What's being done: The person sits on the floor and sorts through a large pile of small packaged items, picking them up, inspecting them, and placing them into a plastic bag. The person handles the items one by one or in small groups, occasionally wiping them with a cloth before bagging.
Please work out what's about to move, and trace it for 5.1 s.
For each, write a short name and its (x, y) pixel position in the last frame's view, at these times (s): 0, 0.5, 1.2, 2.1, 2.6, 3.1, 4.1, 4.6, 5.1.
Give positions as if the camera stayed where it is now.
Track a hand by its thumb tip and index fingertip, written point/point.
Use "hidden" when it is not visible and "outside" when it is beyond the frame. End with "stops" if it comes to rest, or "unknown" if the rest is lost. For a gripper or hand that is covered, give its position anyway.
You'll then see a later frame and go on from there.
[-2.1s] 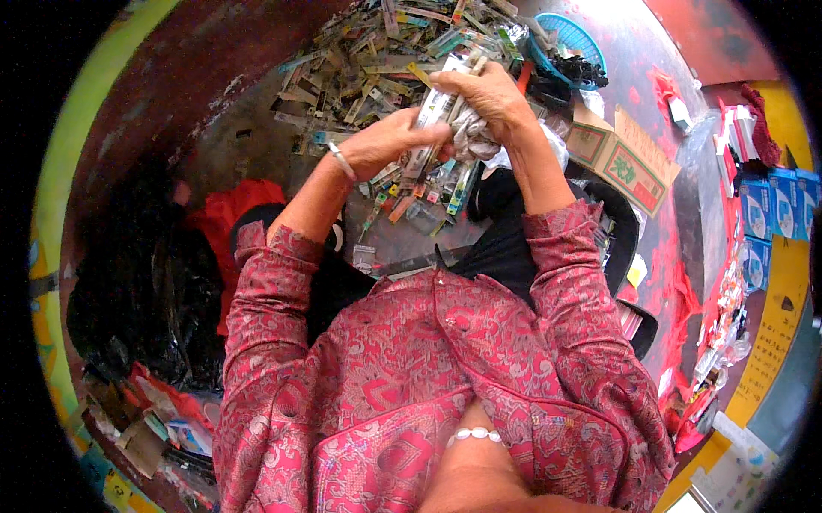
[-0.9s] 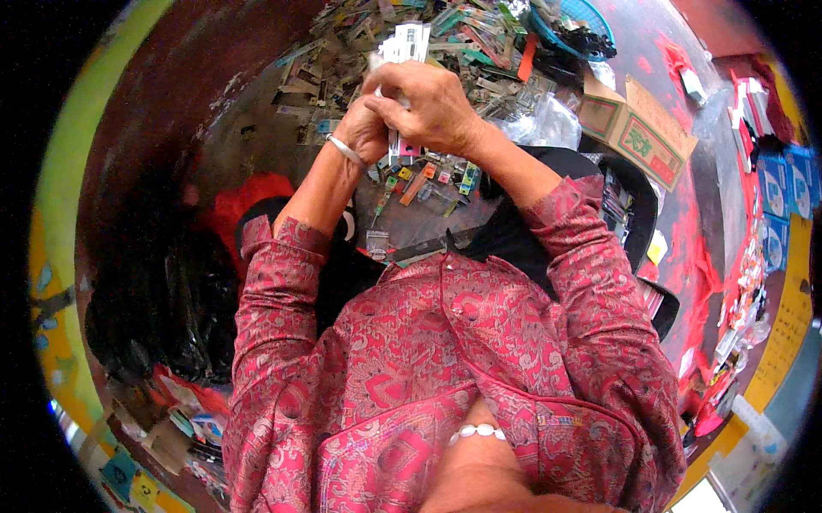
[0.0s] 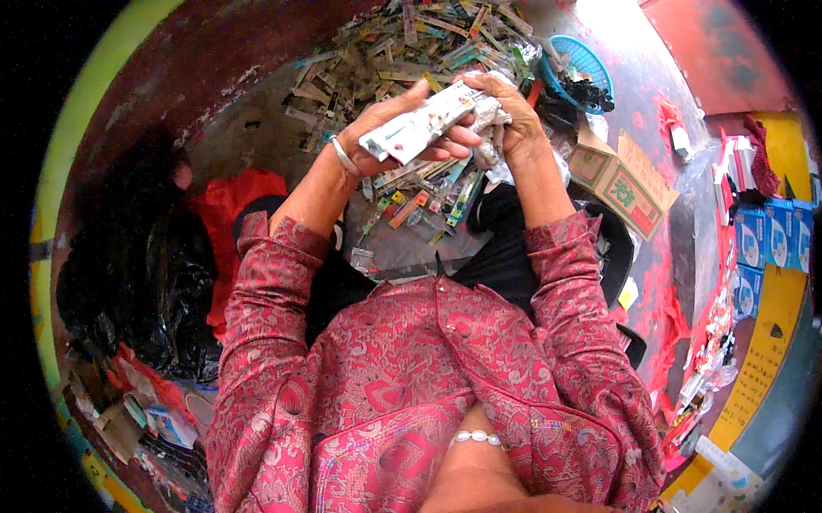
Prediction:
bundle of white refill packets: (421, 123) (411, 59) (421, 96) (393, 105) (410, 116) (503, 125) (556, 104) (539, 89) (512, 111)
crumpled grey-white wiping cloth: (489, 122) (461, 128) (521, 82) (533, 107) (449, 147) hidden hidden hidden hidden
left hand: (426, 85)/(466, 118) (456, 88)/(466, 75) (450, 102)/(452, 98) (414, 101)/(419, 93) (424, 118)/(422, 113) (514, 123)/(518, 130) (523, 94)/(539, 95) (518, 96)/(537, 105) (531, 69)/(522, 69)
right hand: (471, 76)/(459, 80) (455, 77)/(442, 83) (563, 50)/(549, 56) (535, 54)/(516, 70) (450, 135)/(453, 136) (537, 122)/(500, 113) (534, 102)/(537, 92) (523, 99)/(525, 91) (503, 114)/(495, 118)

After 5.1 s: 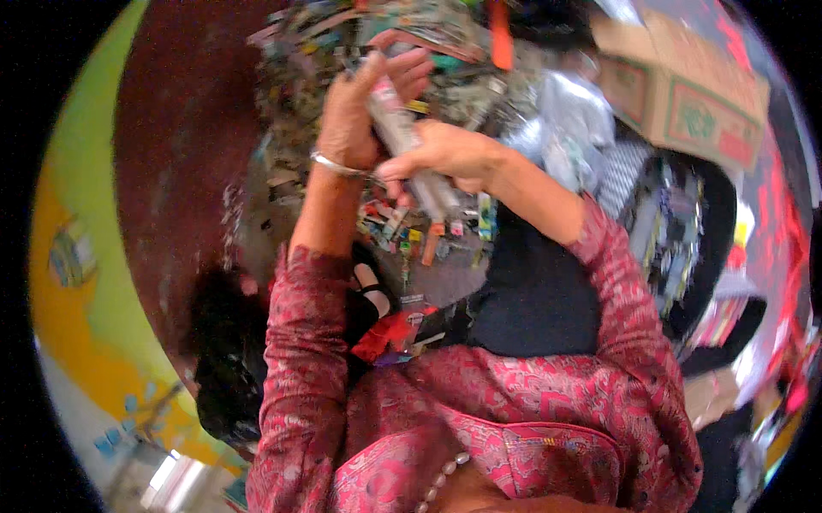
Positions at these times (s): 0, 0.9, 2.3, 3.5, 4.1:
bundle of white refill packets: (407, 144) (645, 148) (568, 159) hidden hidden
clear plastic bag: (568, 126) (562, 147) (566, 130) (565, 130) (518, 145)
left hand: (374, 57)/(389, 46) (537, 159)/(534, 155) (526, 164)/(534, 127) (511, 158)/(535, 133) (308, 258)/(308, 262)
right hand: (386, 173)/(390, 175) (634, 132)/(622, 134) (549, 167)/(557, 164) (561, 201)/(572, 202) (533, 135)/(555, 147)

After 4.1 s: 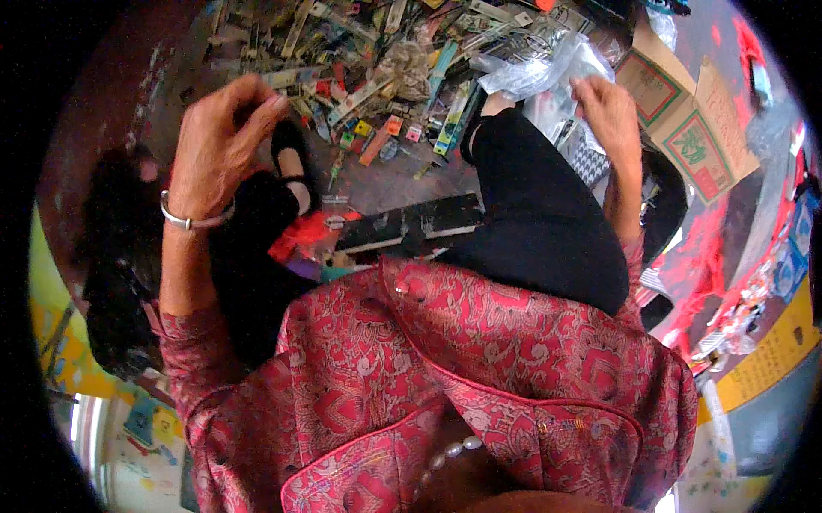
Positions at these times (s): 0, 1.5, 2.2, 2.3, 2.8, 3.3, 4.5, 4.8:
clear plastic bag: (550, 80) (567, 48) stops
yellow-green and teal refill packet pair: hidden (455, 43) (295, 27) (301, 23) (303, 34) (288, 35) (193, 116) (181, 110)
pale blue refill packet: hidden hidden hidden hidden hidden hidden (246, 77) (268, 67)
left hand: (273, 101)/(266, 111) (257, 153)/(266, 116) (297, 65)/(316, 65) (289, 64)/(305, 66) (286, 75)/(294, 83) (269, 70)/(289, 77) (186, 80)/(209, 66) (183, 86)/(206, 71)
right hand: (575, 80)/(580, 99) (431, 27)/(432, 23) (281, 36)/(273, 34) (287, 36)/(282, 34) (292, 39)/(298, 44) (274, 37)/(281, 46) (366, 92)/(359, 85) (362, 105)/(350, 94)

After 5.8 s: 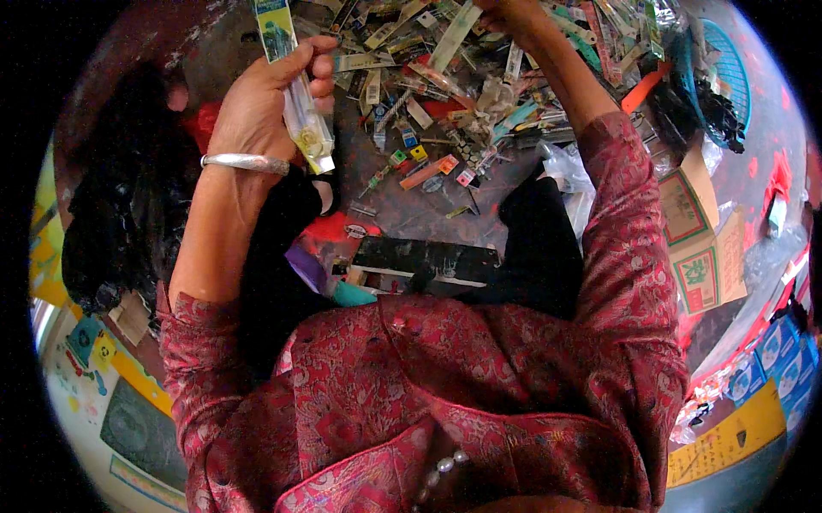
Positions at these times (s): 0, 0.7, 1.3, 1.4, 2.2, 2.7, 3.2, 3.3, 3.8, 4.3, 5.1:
yellow-green and teal refill packet pair: (290, 80) (385, 70) (361, 77) (363, 76) (366, 90) (370, 89) (372, 90) (373, 91) (368, 96) stops
pale blue refill packet: (455, 36) (464, 72) (392, 63) (385, 53) (393, 69) (398, 66) (400, 65) (401, 66) hidden hidden hidden
black and clear refill packet: hidden hidden hidden hidden hidden (589, 144) (606, 181) (611, 176) (645, 138) (623, 148) (638, 157)
left hand: (309, 43)/(337, 43) (410, 58)/(439, 66) (378, 42)/(390, 64) (372, 40)/(383, 65) (382, 55)/(390, 82) (382, 58)/(389, 86) (384, 60)/(389, 86) (385, 61)/(390, 86) (382, 65)/(387, 90) (387, 70)/(393, 95) (388, 75)/(396, 96)
right hand: (476, 9)/(475, 13) (419, 40)/(415, 41) (575, 106)/(573, 106) (567, 120)/(566, 116) (575, 148)/(571, 139) (569, 151)/(567, 145) (611, 178)/(610, 177) (611, 177)/(612, 176) (626, 132)/(628, 145) (604, 140)/(607, 153) (576, 113)/(573, 107)

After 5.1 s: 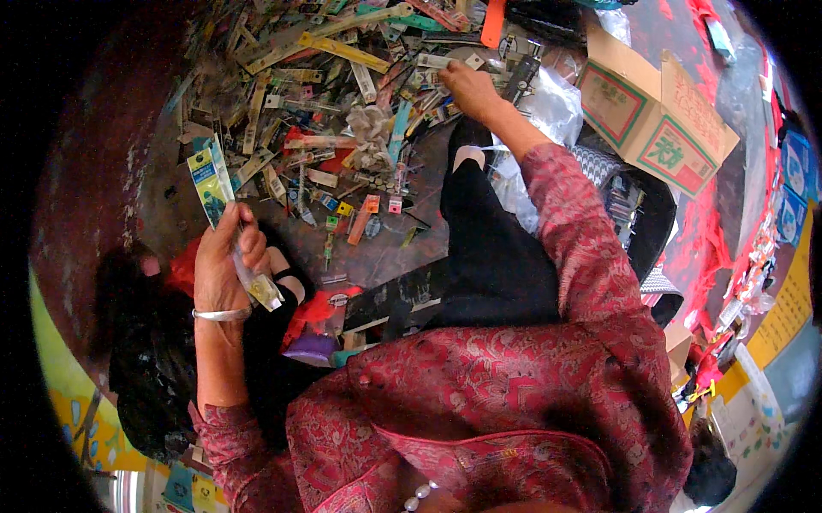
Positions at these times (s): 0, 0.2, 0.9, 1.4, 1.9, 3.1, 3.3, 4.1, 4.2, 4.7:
yellow-green and teal refill packet pair: (232, 228) (229, 228) (230, 228) (231, 231) (233, 227) (258, 224) (254, 217) (251, 217) (251, 215) (269, 193)
clear refill packet with pink tip: (447, 63) (458, 63) (516, 63) (520, 59) (520, 59) (520, 59) (520, 59) hidden hidden hidden
pale green refill packet with barcode: hidden hidden hidden (443, 64) (450, 47) (276, 224) (271, 220) (267, 217) (267, 215) (283, 211)
bright blue refill packet: hidden hidden hidden hidden hidden (442, 67) (442, 63) (478, 56) (469, 61) (290, 204)
left hand: (230, 204)/(246, 213) (230, 204)/(246, 213) (230, 205)/(246, 215) (229, 206)/(245, 217) (231, 204)/(248, 213) (288, 209)/(292, 211) (277, 207)/(286, 207) (274, 205)/(280, 205) (274, 204)/(281, 205) (282, 190)/(311, 190)
right hand: (452, 82)/(447, 78) (450, 84)/(447, 79) (458, 80)/(454, 71) (458, 66)/(460, 60) (490, 12)/(486, 7) (346, 113)/(349, 116) (451, 69)/(454, 60) (484, 38)/(491, 39) (477, 39)/(483, 41) (299, 149)/(300, 147)

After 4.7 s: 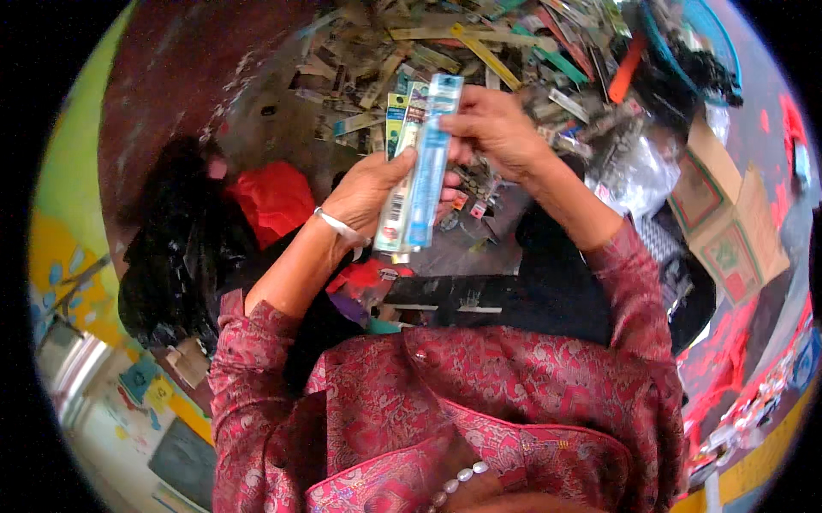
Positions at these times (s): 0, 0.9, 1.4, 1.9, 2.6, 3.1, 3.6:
yellow-green and teal refill packet pair: (396, 147) (366, 162) (365, 168) (379, 179) (353, 167) stops
pale green refill packet with barcode: (402, 169) (370, 180) (373, 181) hidden hidden hidden hidden
bright blue refill packet: (433, 162) (413, 164) (401, 163) (416, 171) (390, 154) stops
white and dark green refill packet: hidden (589, 98) (525, 98) (409, 187) (382, 170) stops
yellow and light blue refill packet: hidden hidden hidden hidden hidden (525, 139) (547, 132)
left hand: (411, 150)/(432, 162) (393, 158)/(401, 158) (397, 159)/(404, 154) (414, 183)/(422, 178) (384, 156)/(396, 159) stops
right hand: (438, 122)/(437, 122) (607, 93)/(608, 91) (549, 75)/(546, 81) (432, 134)/(428, 139) (515, 142)/(510, 136) (569, 120)/(566, 112) (543, 133)/(542, 127)

